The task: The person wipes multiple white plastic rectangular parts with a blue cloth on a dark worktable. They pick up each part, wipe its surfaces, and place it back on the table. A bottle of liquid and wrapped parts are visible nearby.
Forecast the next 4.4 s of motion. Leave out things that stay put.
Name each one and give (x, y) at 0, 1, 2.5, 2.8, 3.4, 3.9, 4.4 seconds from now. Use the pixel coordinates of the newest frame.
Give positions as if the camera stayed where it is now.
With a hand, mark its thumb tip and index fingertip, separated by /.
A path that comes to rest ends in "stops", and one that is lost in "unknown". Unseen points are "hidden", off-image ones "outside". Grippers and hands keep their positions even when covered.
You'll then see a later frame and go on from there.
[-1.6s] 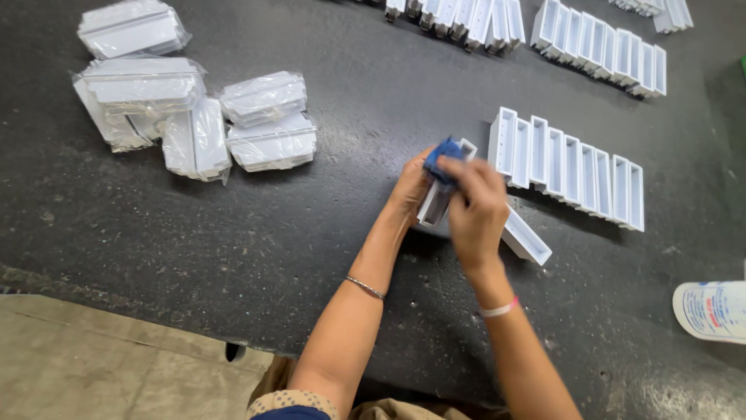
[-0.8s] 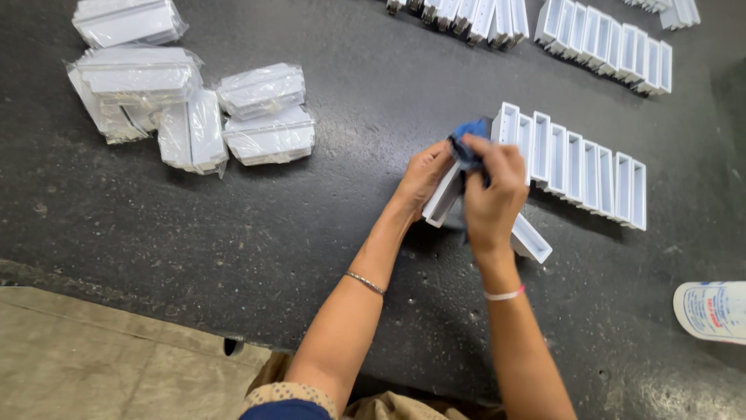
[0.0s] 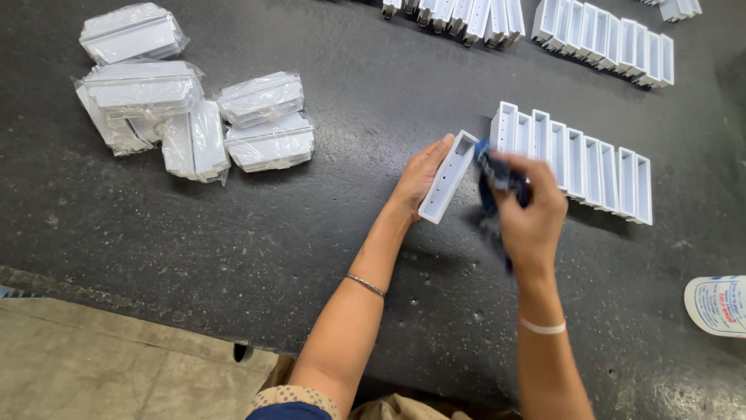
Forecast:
blue denim cloth: (498, 192) (458, 132) (416, 138) (435, 139) (455, 141) (424, 243) (474, 125)
white rectangular plastic part: (449, 177) (437, 180) (404, 172) (403, 185) (439, 192) (446, 170) (442, 163)
left hand: (449, 136)/(466, 150) (440, 135)/(456, 140) (429, 132)/(437, 132) (424, 140)/(434, 137) (448, 146)/(461, 152) (445, 134)/(457, 148) (443, 123)/(460, 132)
right hand: (492, 181)/(491, 160) (464, 145)/(459, 121) (419, 153)/(419, 133) (435, 155)/(435, 136) (469, 163)/(460, 135) (437, 247)/(418, 227) (483, 135)/(476, 108)

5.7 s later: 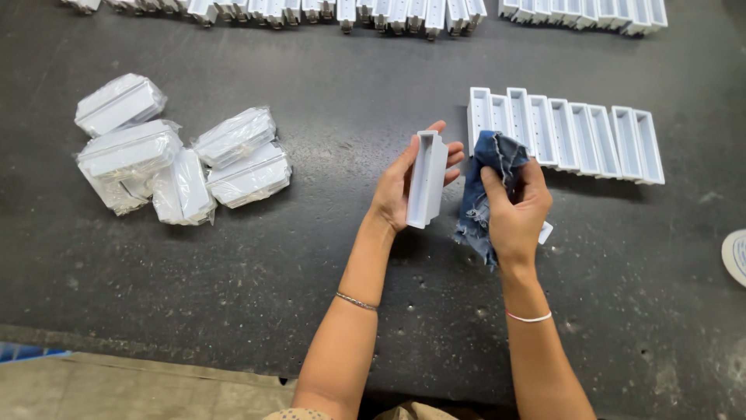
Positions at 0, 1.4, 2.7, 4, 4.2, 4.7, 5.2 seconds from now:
blue denim cloth: (487, 187) (457, 204) (422, 182) (475, 188) (482, 185) (488, 178) (468, 186)
white rectangular plastic part: (425, 178) (401, 154) (360, 150) (418, 177) (424, 182) (442, 205) (434, 207)
left hand: (413, 137)/(442, 125) (378, 123)/(410, 131) (325, 128)/(343, 129) (415, 130)/(435, 150) (428, 137)/(442, 154) (458, 162)/(462, 169) (452, 158)/(457, 164)
right hand: (485, 169)/(493, 154) (452, 183)/(452, 166) (429, 203)/(419, 172) (476, 172)/(480, 150) (478, 167)/(485, 149) (473, 168)/(488, 144) (463, 182)/(469, 155)

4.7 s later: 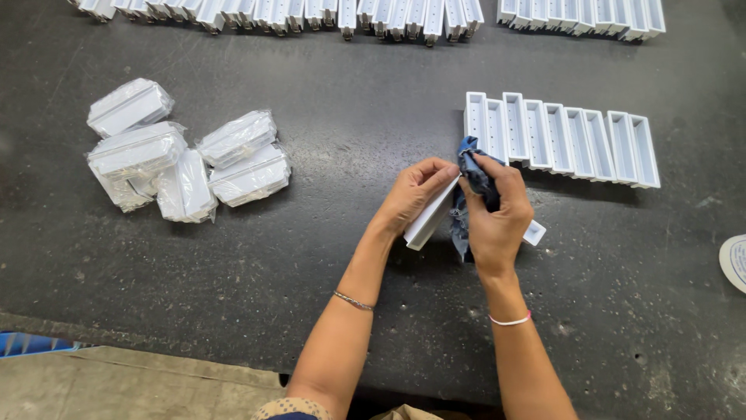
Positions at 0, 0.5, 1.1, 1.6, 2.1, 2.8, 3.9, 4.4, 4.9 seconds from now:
blue denim cloth: (472, 187) (453, 195) (516, 189) (492, 197) (508, 196) (499, 310) (448, 293) (445, 302) (448, 310)
white rectangular plastic part: (432, 211) (424, 213) (437, 205) (431, 198) (420, 170) (410, 251) (425, 247) stops
left hand: (448, 170)/(453, 177) (442, 166)/(448, 172) (447, 159)/(457, 176) (438, 152)/(453, 168) (402, 150)/(401, 125) (428, 298)/(400, 278) (411, 219)/(420, 203) stops
right hand: (458, 177)/(471, 155) (449, 191)/(454, 165) (509, 166)/(528, 154) (486, 174)/(508, 155) (499, 176)/(520, 162) (487, 292)/(494, 270) (426, 281)/(438, 252) (425, 288)/(438, 262) (426, 289)/(439, 260)

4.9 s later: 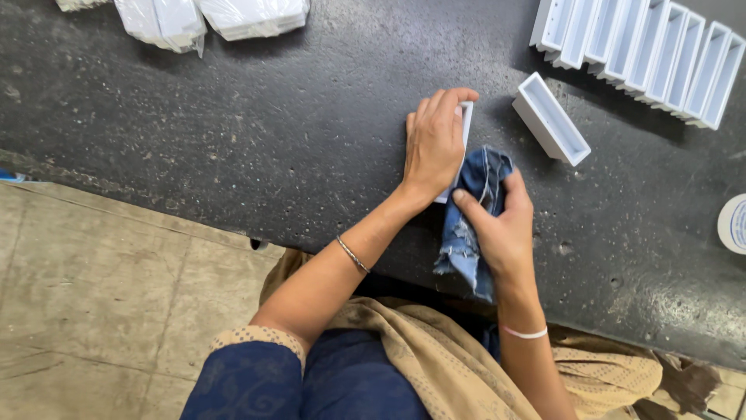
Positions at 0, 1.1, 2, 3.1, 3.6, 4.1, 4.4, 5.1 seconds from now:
blue denim cloth: (474, 216) (474, 237) (585, 261) (586, 261) (582, 263) (582, 263) (577, 258) (480, 254)
white rectangular plastic part: (463, 145) (457, 156) (461, 165) (479, 8) (394, 32) stops
white rectangular plastic part: (551, 119) (551, 119) (551, 119) (551, 119) (551, 119) (511, 166) (486, 227) (460, 201)
left hand: (457, 111)/(472, 97) (458, 114)/(472, 99) (433, 184)/(424, 184) (469, 54)/(456, 52) (534, 140)/(566, 113) (480, 206)/(507, 215) (441, 230)/(477, 209) (454, 200)/(455, 167)
right hand: (458, 192)/(478, 164) (456, 216)/(473, 190) (579, 242)/(609, 225) (582, 243)/(610, 227) (579, 245)/(606, 229) (579, 245)/(607, 228) (568, 235)/(594, 219) (463, 233)/(487, 219)

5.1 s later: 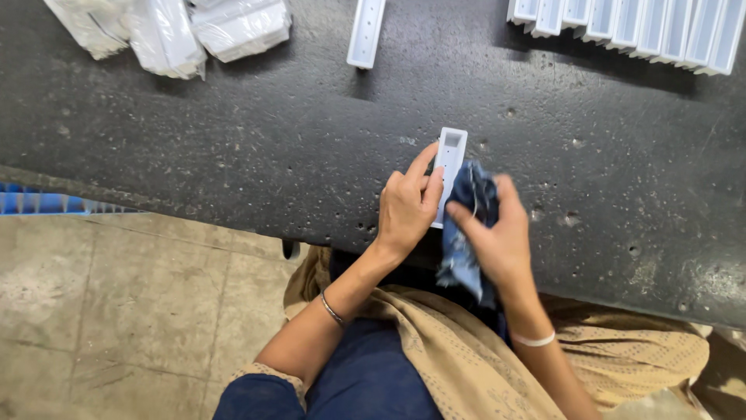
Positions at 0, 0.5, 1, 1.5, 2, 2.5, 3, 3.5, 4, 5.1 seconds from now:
blue denim cloth: (470, 222) (481, 172) (484, 150) (498, 181) (477, 205) (450, 112) (459, 138) (471, 211) (530, 247) (513, 158)
white rectangular plastic part: (446, 173) (446, 177) (446, 176) (452, 168) (435, 150) (439, 159) (433, 143) (436, 148) (454, 144) (468, 165)
left hand: (440, 173)/(437, 141) (441, 174)/(440, 142) (443, 176)/(441, 139) (433, 157)/(465, 150) (429, 108)/(408, 73) (424, 111)/(423, 86) (424, 112)/(422, 86) (422, 119)/(422, 88) (454, 159)/(449, 104) (482, 173)/(479, 142)
right hand: (450, 202)/(472, 187) (463, 161)/(480, 142) (465, 134)/(485, 113) (481, 164)/(497, 136) (459, 191)/(482, 176) (434, 100)/(455, 82) (443, 126)/(457, 104) (457, 193)/(475, 176) (515, 227)/(532, 205) (495, 148)/(505, 129)

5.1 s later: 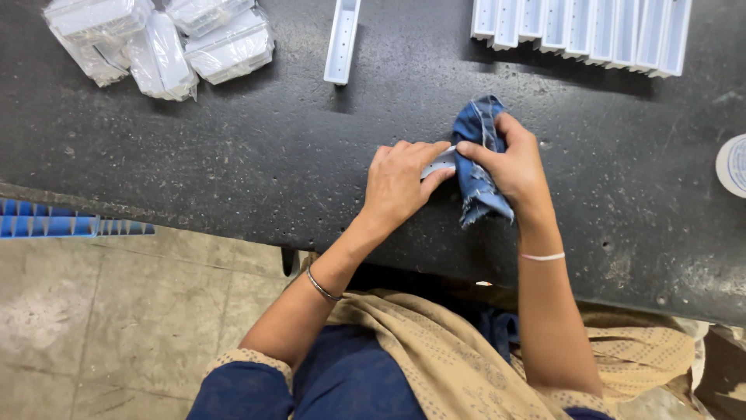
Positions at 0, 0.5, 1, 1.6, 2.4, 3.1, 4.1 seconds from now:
blue denim cloth: (480, 157) (540, 217) (542, 219) (536, 220) (501, 212) (453, 139) (475, 154)
white rectangular plastic part: (436, 165) (436, 166) (400, 44) (365, 42) stops
white rectangular plastic part: (484, 18) (484, 18) (484, 18) (484, 18) (434, 157) (422, 140) (414, 156)
left hand: (451, 172)/(447, 144) (438, 182)/(445, 140) (396, 71)/(398, 30) (399, 42)/outside (425, 205)/(423, 185) (422, 194)/(419, 185) (374, 166)/(388, 161)
right hand: (462, 149)/(472, 132) (531, 199)/(544, 176) (532, 201)/(550, 178) (523, 203)/(539, 184) (491, 193)/(506, 175) (441, 128)/(461, 117) (462, 140)/(480, 125)

